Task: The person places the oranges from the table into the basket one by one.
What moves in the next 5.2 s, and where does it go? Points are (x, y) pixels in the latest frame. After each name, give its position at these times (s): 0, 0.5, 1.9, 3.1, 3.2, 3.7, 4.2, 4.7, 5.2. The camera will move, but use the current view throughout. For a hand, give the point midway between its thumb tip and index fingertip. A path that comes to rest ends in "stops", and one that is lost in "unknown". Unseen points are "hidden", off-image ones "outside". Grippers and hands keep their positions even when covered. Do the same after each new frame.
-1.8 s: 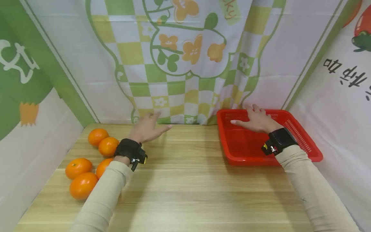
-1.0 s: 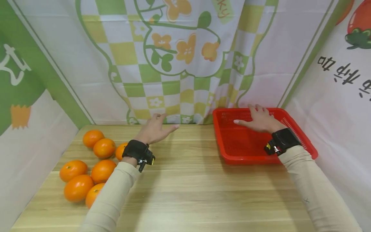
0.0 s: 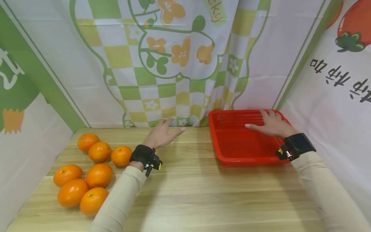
left hand: (174, 123) (181, 124) (192, 123) (205, 129) (205, 129) (214, 131) (213, 135) stops
right hand: (247, 119) (256, 119) (284, 129) (279, 137) (280, 137) (279, 138) (282, 140) stops

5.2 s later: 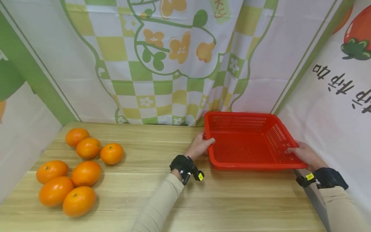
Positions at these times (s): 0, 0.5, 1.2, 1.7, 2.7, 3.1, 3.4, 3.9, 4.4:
red plastic basket: (250, 141) (248, 142) (245, 143) (240, 144) (231, 146) (227, 147) (225, 147) (219, 148) (214, 149)
left hand: (208, 136) (205, 137) (200, 138) (195, 139) (187, 141) (183, 142) (179, 143) (174, 143) (169, 144)
right hand: (278, 146) (276, 147) (272, 149) (267, 150) (258, 151) (255, 151) (253, 151) (249, 152) (244, 152)

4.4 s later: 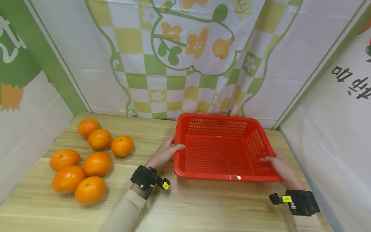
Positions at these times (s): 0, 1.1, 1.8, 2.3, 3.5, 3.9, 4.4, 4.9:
red plastic basket: (223, 148) (205, 149) (193, 149) (190, 148) stops
left hand: (179, 140) (161, 141) (150, 140) (146, 139) (145, 139) (144, 137) (129, 137) (118, 152)
right hand: (255, 153) (238, 155) (226, 153) (223, 153) (221, 152) (221, 153) (219, 155) (221, 158)

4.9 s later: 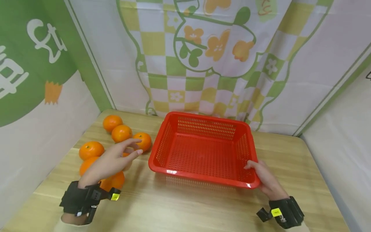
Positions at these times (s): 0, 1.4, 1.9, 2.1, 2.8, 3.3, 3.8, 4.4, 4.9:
left hand: (139, 146) (118, 174) (117, 175) (119, 178) (125, 185) (124, 185) (122, 184) (123, 183) (125, 182)

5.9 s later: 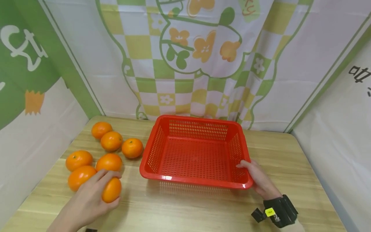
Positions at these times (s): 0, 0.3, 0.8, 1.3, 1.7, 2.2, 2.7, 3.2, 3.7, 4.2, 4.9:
orange: (108, 189) (109, 188) (114, 184) (120, 180) (124, 180) (126, 178) (129, 176) (131, 173) (133, 171) (137, 169) (141, 163)
left hand: (118, 185) (119, 184) (123, 180) (130, 176) (134, 176) (136, 175) (138, 173) (140, 170) (142, 168) (145, 166) (149, 161)

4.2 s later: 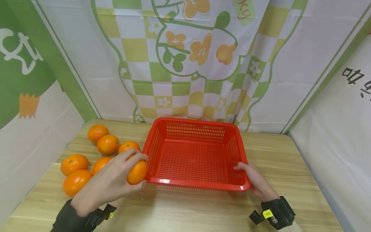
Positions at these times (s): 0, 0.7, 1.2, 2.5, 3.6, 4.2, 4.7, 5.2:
orange: (133, 172) (138, 167) (141, 164) (152, 155) (167, 147) (171, 144) (177, 140) (185, 137)
left hand: (142, 170) (146, 165) (149, 162) (159, 155) (172, 149) (176, 146) (181, 143) (188, 140)

